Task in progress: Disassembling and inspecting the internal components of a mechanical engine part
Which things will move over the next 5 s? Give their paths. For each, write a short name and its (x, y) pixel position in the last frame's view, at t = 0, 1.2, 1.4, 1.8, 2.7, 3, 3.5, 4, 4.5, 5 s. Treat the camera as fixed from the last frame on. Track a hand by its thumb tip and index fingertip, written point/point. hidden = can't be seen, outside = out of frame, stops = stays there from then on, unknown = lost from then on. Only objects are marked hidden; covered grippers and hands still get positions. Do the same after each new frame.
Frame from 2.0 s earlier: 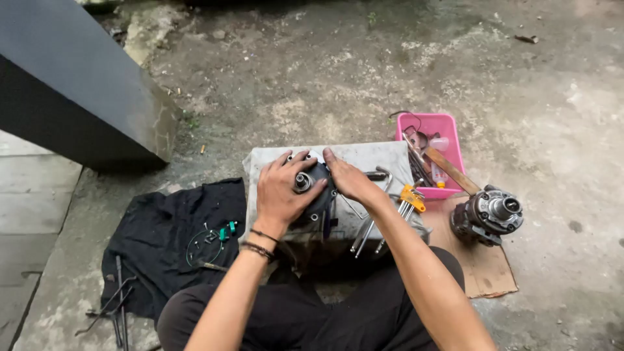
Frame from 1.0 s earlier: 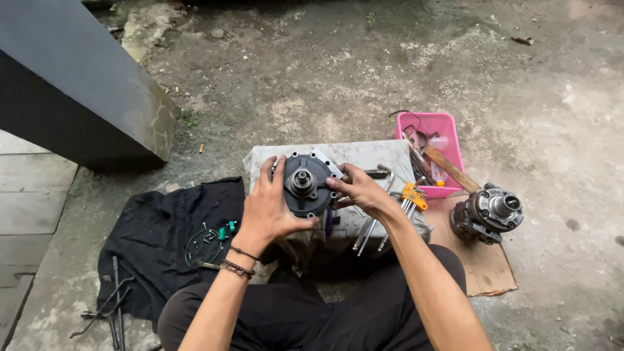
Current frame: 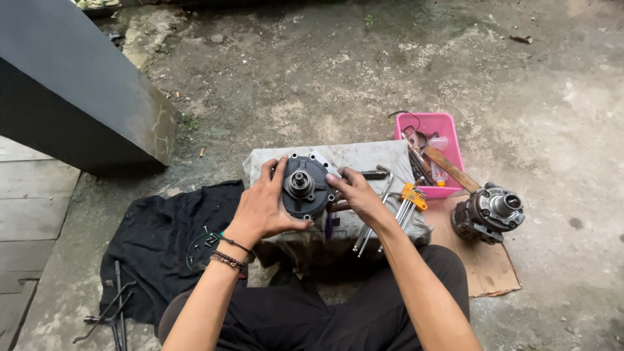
thin green O-ring seal: (203, 253) (203, 253) (203, 253) (203, 253) (203, 253) (210, 240) (201, 244) (177, 236) (178, 235) (194, 242)
left hand: (310, 225)/(286, 157) (229, 193)/(235, 177) (183, 215)/(188, 198) (150, 261)/(151, 249) (191, 247)/(185, 241) (197, 249)/(193, 247) (182, 245)/(180, 245) (168, 230)/(171, 223) (170, 230)/(173, 223) (187, 251)/(190, 243)
right hand: (328, 175)/(329, 181) (339, 175)/(339, 179) (344, 177)/(344, 176) (336, 190)/(346, 173) (341, 207)/(350, 195) (328, 205)/(337, 185) (333, 214)/(343, 194) (287, 232)/(286, 223) (284, 239)/(279, 232) (275, 189)/(289, 157)

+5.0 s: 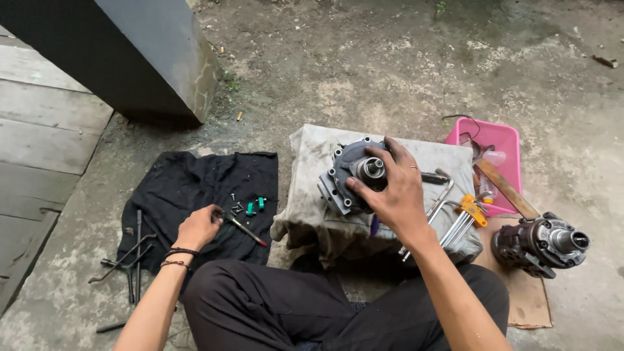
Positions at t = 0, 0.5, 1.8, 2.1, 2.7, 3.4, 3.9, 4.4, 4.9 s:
dark round compressor cover with shaft: (367, 174) (366, 172) (375, 169) (354, 167) (276, 217) (298, 242) (367, 266) (440, 257) (436, 230)
thin green O-ring seal: (228, 214) (230, 218) (216, 195) (218, 193) (207, 191) (187, 198) (247, 227) hidden hidden
left hand: (217, 221)/(220, 214) (225, 229)/(222, 221) (199, 191)/(203, 184) (208, 192)/(214, 185) (196, 185)/(208, 175) (177, 193)/(189, 182) (234, 241)/(246, 227) (417, 262)/(400, 231) (419, 240)/(409, 246)
right hand: (346, 181)/(367, 149) (347, 175)/(361, 154) (355, 174)/(369, 152) (330, 178)/(344, 155) (253, 230)/(259, 208) (281, 250)/(290, 226) (373, 250)/(347, 230) (463, 262)/(442, 246) (488, 210)/(440, 211)

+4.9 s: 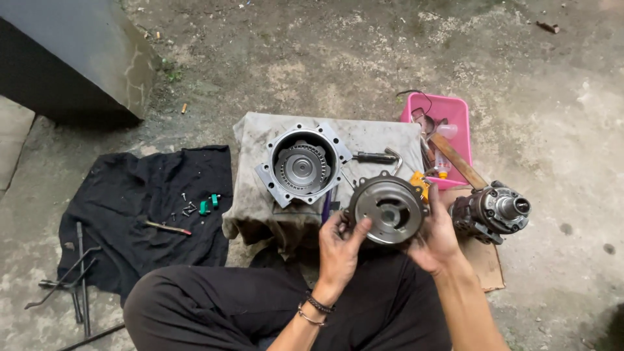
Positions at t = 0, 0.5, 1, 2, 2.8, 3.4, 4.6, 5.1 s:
dark round compressor cover with shaft: (387, 211) (383, 188) (377, 180) (375, 161) (383, 156) stops
thin green O-ring seal: hidden hidden hidden (338, 244) (314, 220) (285, 219) (277, 238) (297, 239)
flat metal ring shim: hidden hidden hidden hidden hidden hidden (378, 165) (363, 191)
left hand: (369, 222)/(360, 229) (368, 194)/(359, 209) (364, 188)/(356, 199) (342, 211)/(353, 205) (320, 242)/(338, 237) (267, 227)/(270, 212) (271, 235)/(267, 235) (275, 230)/(271, 234)
right hand: (434, 186)/(391, 191) (410, 182)/(397, 184) (382, 172)/(386, 181) (382, 148)/(392, 164) (388, 146)/(410, 138) (320, 160)/(329, 154) (399, 160)/(397, 157) (370, 212)/(366, 206)

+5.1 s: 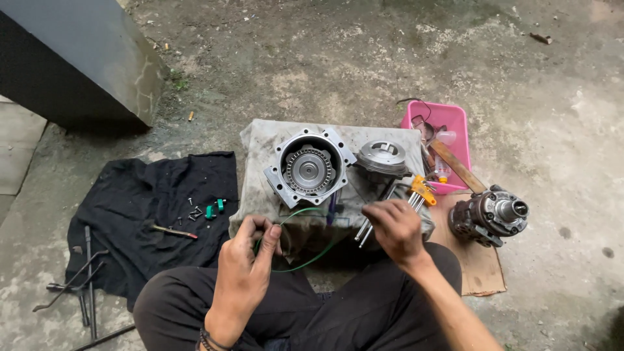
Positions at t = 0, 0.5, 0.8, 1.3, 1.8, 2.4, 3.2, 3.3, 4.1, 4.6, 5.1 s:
thin green O-ring seal: (300, 239) (293, 228) (308, 226) (322, 231) (328, 221) (327, 212) (312, 165) stops
flat metal ring shim: (363, 193) (356, 202) stops
left hand: (280, 230)/(275, 235) (272, 230)/(280, 230) (286, 233)/(298, 227) (319, 224)/(319, 229) (301, 228)/(306, 228) (279, 221)/(285, 225) (285, 151)/(289, 148) (283, 149)/(285, 146) (285, 157)/(286, 144) (289, 173)/(285, 148) (305, 191)/(283, 149)
right hand: (370, 213)/(366, 207) (373, 200)/(381, 194) (371, 202)/(379, 192) (327, 222)/(323, 219) (357, 217)/(352, 198) (377, 190)/(371, 192) (343, 156)/(344, 151) (341, 154)/(342, 150) (346, 165)/(345, 151) (347, 176)/(350, 162) (341, 181)/(349, 164)

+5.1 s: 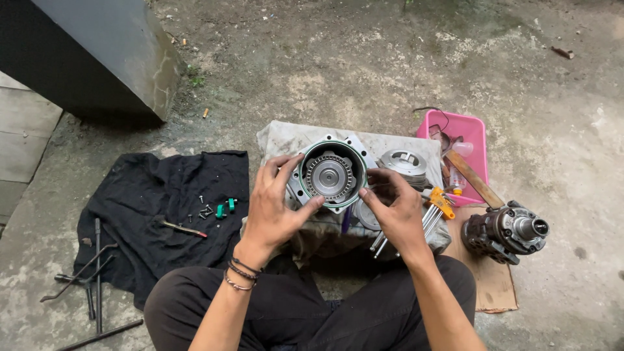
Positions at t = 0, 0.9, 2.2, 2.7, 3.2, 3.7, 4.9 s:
left hand: (325, 200)/(306, 156) (329, 205)/(307, 159) (328, 198)/(306, 153) (327, 195)/(314, 153) (324, 190)/(312, 152) (316, 183)/(311, 150) (308, 176)/(316, 149)
right hand: (360, 191)/(369, 174) (351, 199)/(372, 172) (360, 180)/(370, 155) (354, 180)/(358, 156) (353, 172)/(354, 149) (348, 161)/(348, 146) (342, 156)/(333, 146)

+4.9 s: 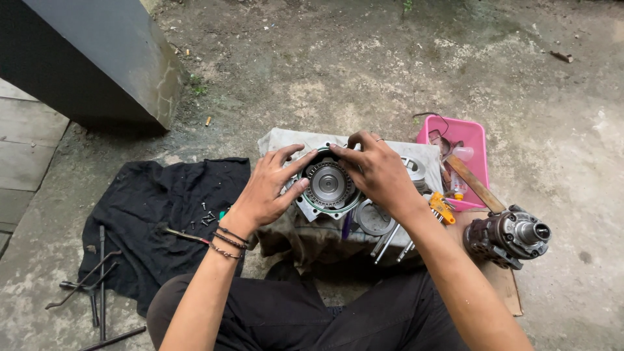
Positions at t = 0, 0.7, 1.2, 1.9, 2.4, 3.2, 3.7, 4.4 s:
dark round compressor cover with shaft: (413, 171) (413, 171) (413, 171) (413, 171) (413, 171) (424, 184) (439, 213) (410, 213)
left hand: (308, 181)/(316, 154) (297, 174)/(304, 142) (300, 183)/(303, 149) (298, 177)/(301, 153) (291, 177)/(297, 160) (262, 259)/(264, 245) (289, 317)/(293, 301) (303, 319)/(309, 305)
right hand: (342, 161)/(333, 151) (341, 164)/(334, 144) (350, 174)/(346, 153) (350, 176)/(348, 154) (414, 159)/(418, 140) (414, 204)/(415, 191) (414, 206)/(414, 193) (413, 209)/(410, 194)

